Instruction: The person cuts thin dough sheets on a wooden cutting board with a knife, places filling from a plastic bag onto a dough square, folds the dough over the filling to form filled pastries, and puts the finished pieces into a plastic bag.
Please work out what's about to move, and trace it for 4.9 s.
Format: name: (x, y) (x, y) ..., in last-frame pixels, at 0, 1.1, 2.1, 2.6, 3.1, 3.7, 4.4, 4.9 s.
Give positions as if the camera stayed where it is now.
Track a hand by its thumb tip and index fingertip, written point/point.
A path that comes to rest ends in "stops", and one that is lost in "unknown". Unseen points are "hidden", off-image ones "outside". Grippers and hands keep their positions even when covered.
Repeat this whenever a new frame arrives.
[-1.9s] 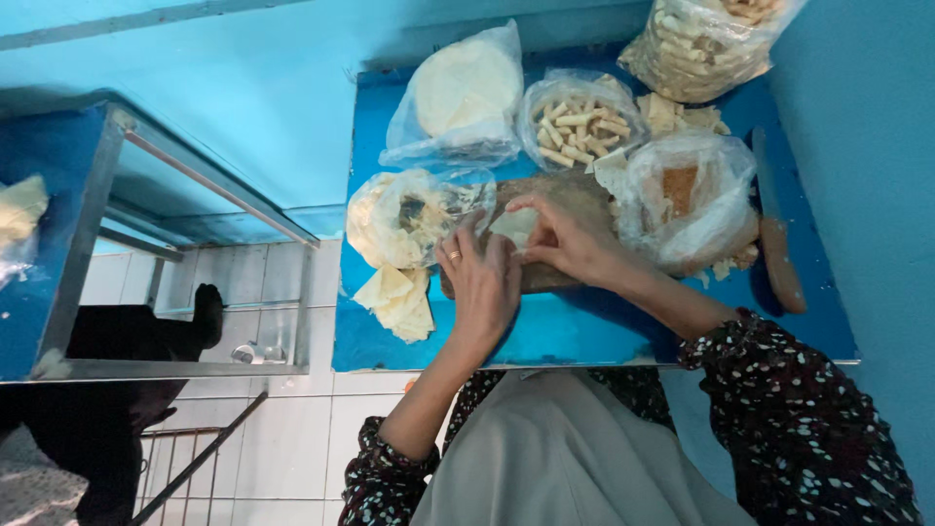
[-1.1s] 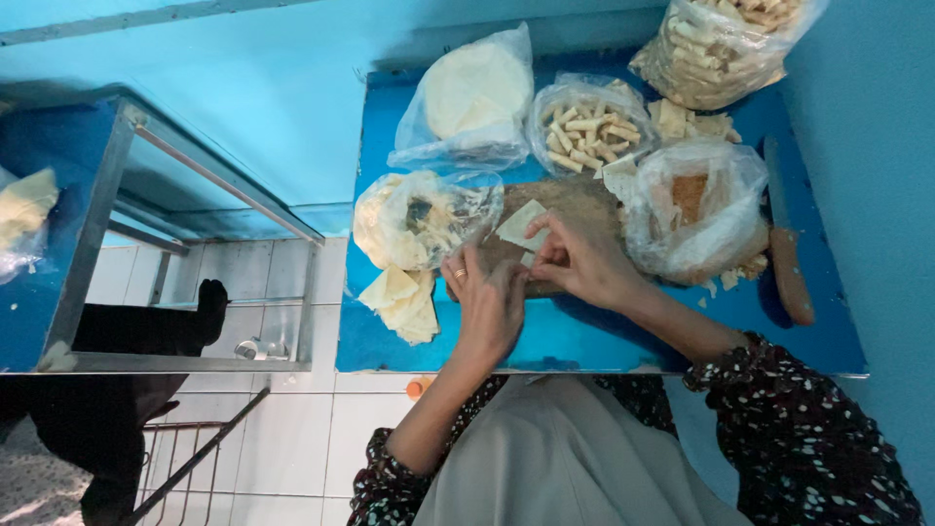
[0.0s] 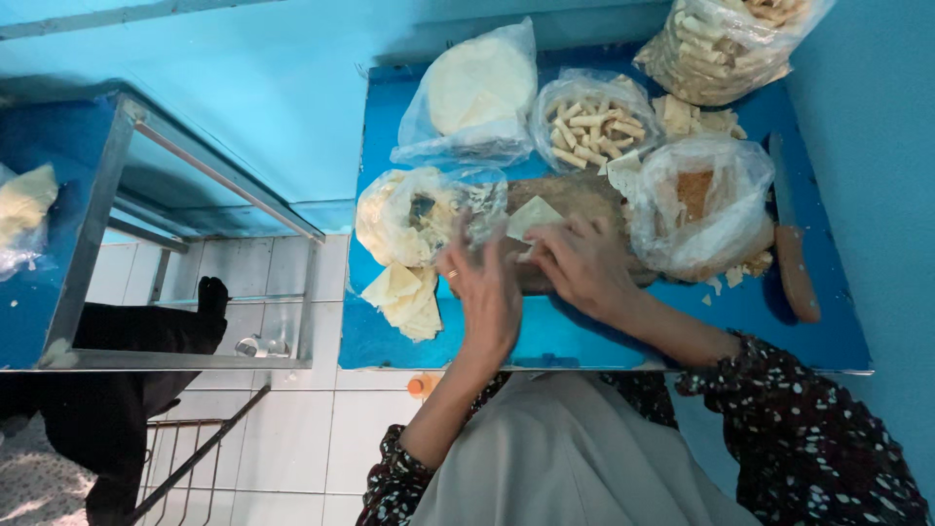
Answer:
left hand: (511, 260)/(507, 224) (513, 274)/(521, 256) (521, 272)/(520, 247) (531, 270)/(528, 257) (529, 273)/(525, 259) (525, 271)/(519, 266) (516, 259)/(516, 244) (531, 271)/(529, 260)
right hand: (537, 259)/(533, 239) (538, 264)/(535, 234) (551, 260)/(536, 222) (544, 259)/(538, 234) (540, 268)/(525, 236) (549, 281)/(535, 262) (549, 253)/(544, 220) (543, 270)/(537, 243)

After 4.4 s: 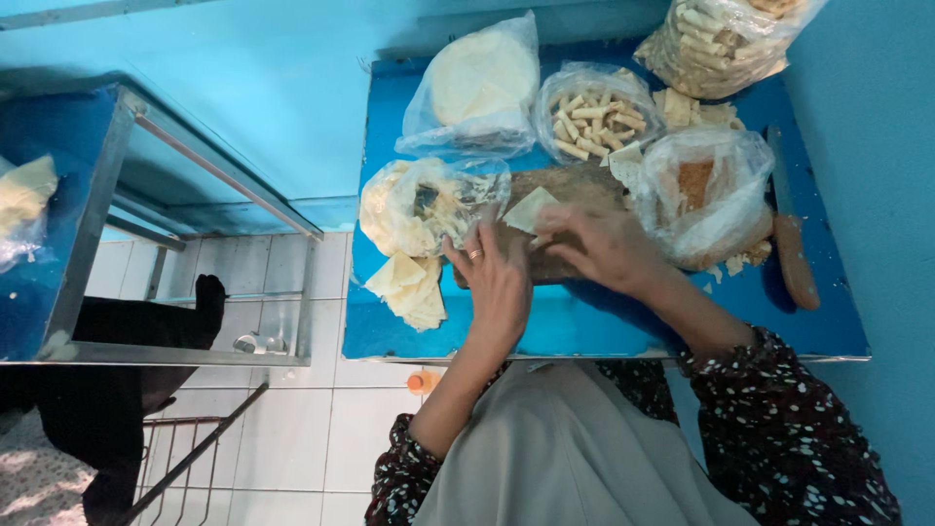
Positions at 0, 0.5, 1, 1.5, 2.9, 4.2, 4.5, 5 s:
small rolled dough wrapper: (539, 243) (542, 247) (546, 251) (549, 255) (555, 264) hidden hidden hidden
pale diamond-shaped dough wrapper: (532, 210) (532, 210) (532, 210) (532, 210) (532, 210) (532, 210) (532, 210) (551, 218)
wooden-handled knife: (785, 216) (785, 216) (785, 216) (785, 216) (636, 304) (736, 295) (781, 217) (769, 200)
left hand: (518, 254)/(517, 240) (532, 266)/(530, 255) (528, 269)/(530, 256) (539, 268)/(534, 244) (556, 268)/(540, 254) (549, 230)/(539, 219) (593, 122)/(587, 119) (530, 229)/(525, 223)
right hand: (550, 248)/(545, 215) (544, 265)/(539, 238) (551, 266)/(545, 234) (686, 221)/(710, 197) (660, 354)/(680, 300) (781, 346)/(813, 291) (788, 255)/(817, 196) (761, 238)/(790, 158)

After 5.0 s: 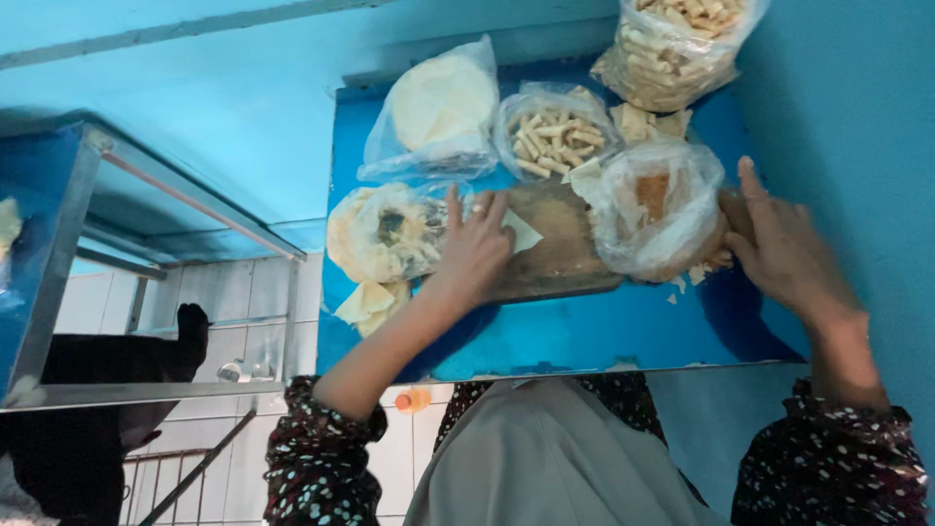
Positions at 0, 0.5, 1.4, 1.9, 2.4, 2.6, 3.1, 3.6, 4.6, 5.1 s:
pale diamond-shaped dough wrapper: (520, 232) (537, 258) (527, 264) (518, 263) (526, 262) (534, 260) (531, 260) (530, 261) stops
left hand: (502, 243)/(497, 237) (523, 277)/(522, 268) (499, 273)/(487, 268) (499, 273)/(486, 269) (500, 273)/(489, 268) (501, 272)/(494, 268) (509, 269)/(508, 265) (507, 269)/(508, 260) (516, 277)/(520, 268) (504, 292)/(510, 273)
right hand: (727, 238)/(747, 159) (655, 195)/(646, 160) (661, 226)/(650, 175) (525, 266)/(523, 232) (554, 284)/(534, 249) (572, 255)/(578, 202) (555, 260)/(563, 203) (554, 263)/(567, 206) (544, 273)/(540, 250) (551, 283)/(529, 260)

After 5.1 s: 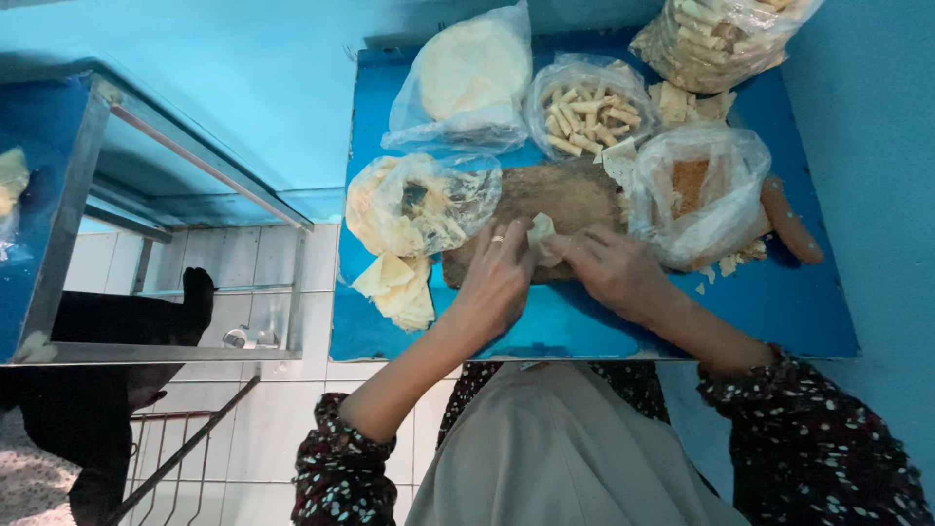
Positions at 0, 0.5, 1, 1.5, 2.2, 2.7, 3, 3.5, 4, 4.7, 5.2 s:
pale diamond-shaped dough wrapper: (544, 238) (540, 232) (537, 237) (538, 235) (537, 234) (538, 226) (539, 221) (540, 213) (545, 201) (543, 265) (536, 266)
left hand: (522, 272)/(528, 253) (537, 253)/(530, 238) (528, 256)/(528, 246) (530, 243)/(523, 237) (529, 239)/(526, 232) (531, 234)/(527, 230) (528, 233)/(524, 223) (486, 231)/(471, 182) (472, 295)/(451, 266) (533, 273)/(529, 260) (538, 284)/(525, 247)
right hand: (571, 265)/(550, 240) (549, 243)/(545, 213) (552, 266)/(549, 242) (547, 246)/(543, 216) (546, 244)/(541, 223) (548, 241)/(548, 228) (546, 223)/(546, 206) (540, 186)/(541, 170) (554, 207)/(558, 165) (553, 244)/(531, 221) (549, 260)/(533, 222)

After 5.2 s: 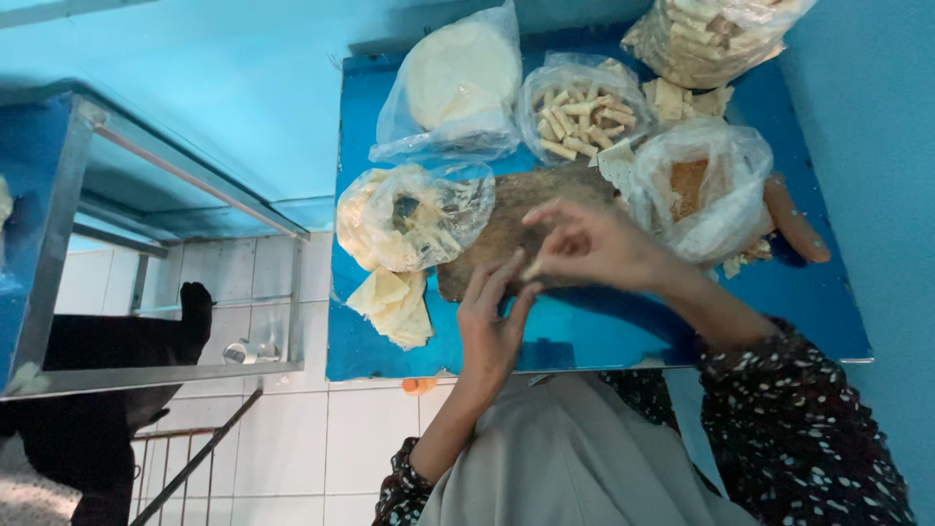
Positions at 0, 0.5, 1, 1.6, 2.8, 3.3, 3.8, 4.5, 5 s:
wooden-handled knife: (773, 187) (773, 187) (769, 184) (593, 315) (779, 210) stops
pale triangular dough scrap: (615, 162) (615, 162) (615, 162) (615, 162) (615, 162) (615, 162) (617, 168) (603, 258) (564, 278)
left hand: (536, 290)/(521, 253) (480, 298)/(463, 277) (484, 298)/(469, 275) (486, 301)/(474, 276) (494, 306)/(486, 284) (494, 311)/(491, 294) (503, 313)/(498, 295) (526, 310)/(517, 273) (529, 285)/(523, 257)
right hand: (547, 265)/(529, 226) (751, 128)/(764, 83) (785, 229)/(806, 174) (628, 357)/(633, 308) (766, 265)/(831, 193) (679, 176)/(652, 153) (626, 189)/(630, 157) (623, 239)/(599, 226) (594, 269)/(569, 234)

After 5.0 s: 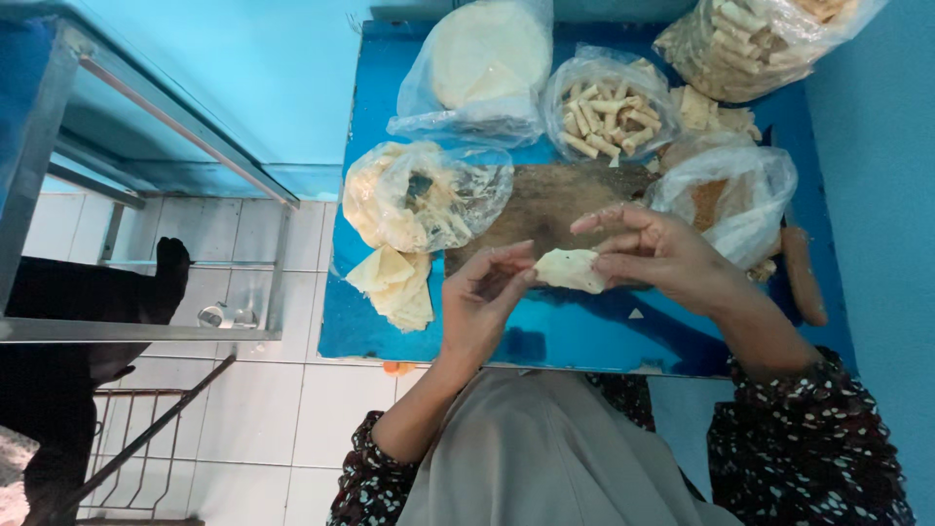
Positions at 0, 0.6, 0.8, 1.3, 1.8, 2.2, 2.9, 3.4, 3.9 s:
pale triangular dough scrap: (571, 270) (553, 224) (561, 223) (557, 228) hidden hidden (546, 234) (556, 229) (548, 227)
left hand: (532, 274)/(529, 245) (519, 272)/(530, 237) (535, 275)/(537, 251) (574, 280)/(551, 231) (572, 285)/(547, 246) (571, 286)/(547, 244) (578, 295)/(545, 243) stops
right hand: (599, 265)/(577, 227) (589, 252)/(552, 229) (595, 247)/(567, 228) (566, 204)/(507, 170) (471, 212)/(444, 199) (495, 220)/(462, 214) (521, 212)/(501, 219) (580, 221)/(546, 204) (580, 218)/(567, 184)

